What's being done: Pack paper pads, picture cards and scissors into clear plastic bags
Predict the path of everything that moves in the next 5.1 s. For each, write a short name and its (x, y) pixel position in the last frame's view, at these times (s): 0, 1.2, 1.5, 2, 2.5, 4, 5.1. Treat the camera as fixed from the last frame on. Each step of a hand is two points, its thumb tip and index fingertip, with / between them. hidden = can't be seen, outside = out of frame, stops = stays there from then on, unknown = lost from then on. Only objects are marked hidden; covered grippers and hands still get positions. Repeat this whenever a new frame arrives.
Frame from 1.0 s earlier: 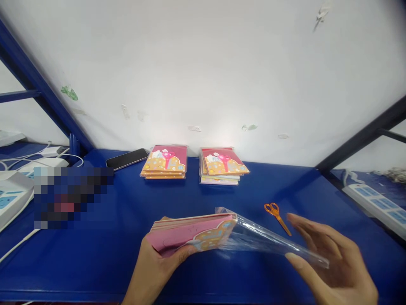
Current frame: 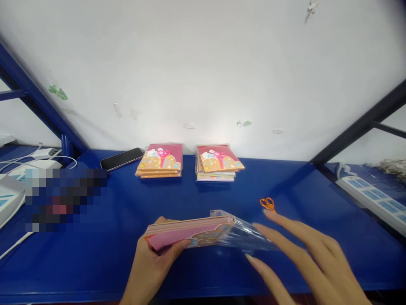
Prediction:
pink paper pad with rabbit card: (189, 234) (222, 231) (207, 241) (215, 253) (218, 256) (219, 261) (220, 264)
clear plastic bag: hidden (227, 224) (207, 237) (214, 251) (217, 255) (219, 260) (220, 263)
orange scissors: (270, 207) hidden hidden (252, 214) (248, 211) (201, 217) (205, 224)
left hand: (192, 233)/(188, 231) (201, 222)/(201, 208) (190, 220)/(185, 211) (177, 240)/(175, 257) (179, 226)/(190, 225) (188, 240)/(195, 230) (187, 241)/(195, 230)

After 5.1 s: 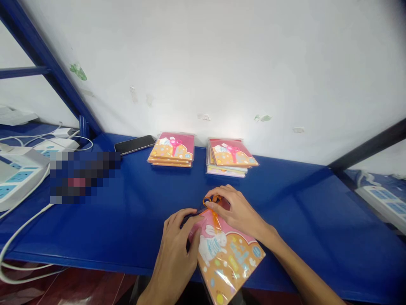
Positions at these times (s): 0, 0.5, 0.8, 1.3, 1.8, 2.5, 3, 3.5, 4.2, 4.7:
pink paper pad with rabbit card: (227, 254) (227, 257) (227, 256) (228, 252) (229, 253) (229, 250) (221, 240) (224, 215) (225, 217) (217, 211)
clear plastic bag: (227, 253) (227, 256) (227, 255) (228, 252) (229, 252) (229, 248) (221, 237) (224, 211) (226, 213) (217, 209)
orange scissors: (214, 214) (215, 216) (214, 217) (213, 216) (213, 212) (223, 235) (220, 229) (230, 224) (229, 227) (220, 223)
left hand: (195, 228)/(203, 219) (197, 228)/(201, 223) (197, 225)/(202, 226) (204, 223)/(206, 226) (207, 227)/(212, 222) (206, 222)/(208, 217) (204, 210)/(209, 196) (208, 200)/(210, 192) (219, 201)/(214, 194) (204, 189)/(206, 184)
right hand: (208, 203)/(205, 202) (206, 206)/(205, 206) (208, 203)/(205, 203) (207, 202)/(203, 202) (209, 197)/(204, 198) (216, 211)/(210, 193) (227, 190)/(222, 194) (249, 192)/(245, 190) (255, 199)/(255, 185) (235, 180)/(229, 182)

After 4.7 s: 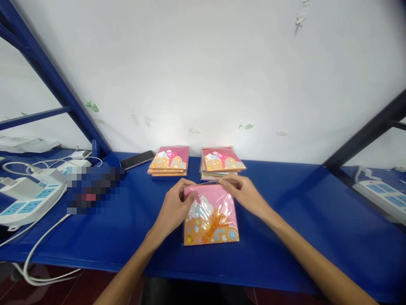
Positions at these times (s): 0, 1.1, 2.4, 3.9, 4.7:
pink paper pad with rabbit card: (211, 214) (212, 222) (212, 224) (230, 157) (230, 157)
clear plastic bag: (211, 213) (212, 222) (212, 223) (230, 157) (230, 157)
orange scissors: (214, 225) (216, 228) (218, 230) (234, 158) (234, 158)
magenta paper pad: (171, 158) (171, 158) (171, 158) (197, 229) (206, 223)
clear plastic bag: (170, 158) (170, 158) (170, 158) (196, 227) (203, 221)
pink scissors: (171, 157) (171, 157) (171, 157) (197, 229) (208, 217)
rabbit picture card: (168, 163) (168, 163) (168, 163) (203, 238) (213, 228)
left hand: (196, 193)/(197, 189) (197, 203)/(205, 200) (201, 198)/(204, 197) (191, 252)/(202, 232) (178, 213)/(183, 211)
right hand: (221, 183)/(218, 185) (228, 202)/(216, 200) (247, 213)/(240, 204) (201, 212)/(212, 217) (222, 198)/(239, 207)

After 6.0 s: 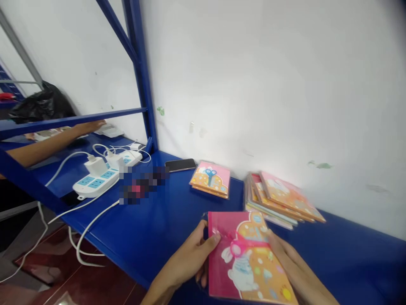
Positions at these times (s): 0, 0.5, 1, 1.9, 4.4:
magenta paper pad: (246, 257) (226, 247) (237, 265) (227, 242) (248, 240)
clear plastic bag: (249, 257) (311, 271) (323, 281) stops
pink scissors: (245, 247) (228, 237) (237, 251) (216, 229) (266, 251)
rabbit picture card: (259, 262) (239, 255) (250, 275) (373, 303) outside
pink paper pad with outline drawing: (211, 178) (211, 178) (211, 178) (211, 178) (226, 291)
clear plastic bag: (211, 178) (211, 178) (211, 178) (211, 178) (229, 291)
blue scissors: (211, 175) (211, 175) (211, 175) (211, 175) (217, 293)
rabbit picture card: (209, 182) (209, 182) (209, 182) (209, 182) (202, 294)
left hand: (221, 231)/(219, 232) (206, 226)/(204, 219) (215, 240)/(210, 228) (211, 221)/(208, 219) (210, 267)/(204, 251)
right hand: (267, 230)/(255, 226) (315, 244)/(328, 279) (332, 300)/(307, 277) outside outside/(283, 279)

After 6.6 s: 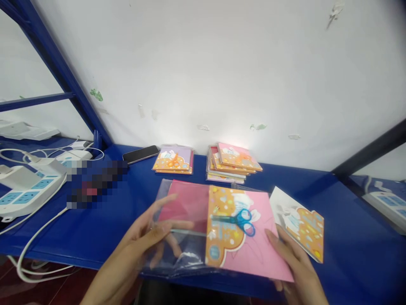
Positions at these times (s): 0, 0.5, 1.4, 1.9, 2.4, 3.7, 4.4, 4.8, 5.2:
pink paper pad with outline drawing: (247, 232) (268, 214) (267, 254) (309, 254) (349, 253) (314, 235) outside outside (258, 254)
clear plastic bag: (178, 230) (162, 195) (155, 192) stops
blue scissors: (236, 220) (218, 200) stops
rabbit picture card: (228, 225) (254, 199) (192, 229) (191, 199) stops
left hand: (172, 219)/(171, 197) (147, 202)/(130, 194) (179, 231)/(177, 213) (176, 202)/(162, 190) unknown
right hand: (265, 231)/(262, 224) (284, 216)/(283, 213) (292, 263)/(285, 248) unknown

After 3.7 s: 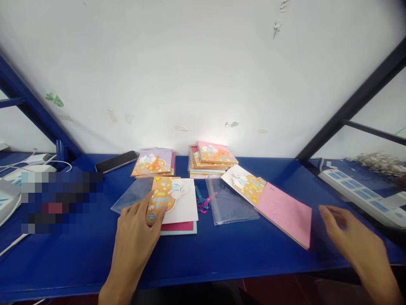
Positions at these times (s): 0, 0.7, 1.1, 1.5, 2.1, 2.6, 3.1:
pink paper pad with outline drawing: (285, 213) (295, 272) (310, 282) (237, 239) (241, 241) (122, 241) (69, 265)
rabbit picture card: (173, 200) (173, 200) (173, 200) (173, 200) (173, 200) (173, 200) (162, 211)
right hand: (319, 207)/(318, 210) (308, 245)/(309, 243) (323, 264)/(315, 250) (251, 242)/(253, 240) (231, 238)/(233, 235) (195, 215)/(171, 202) (160, 206)/(135, 199)

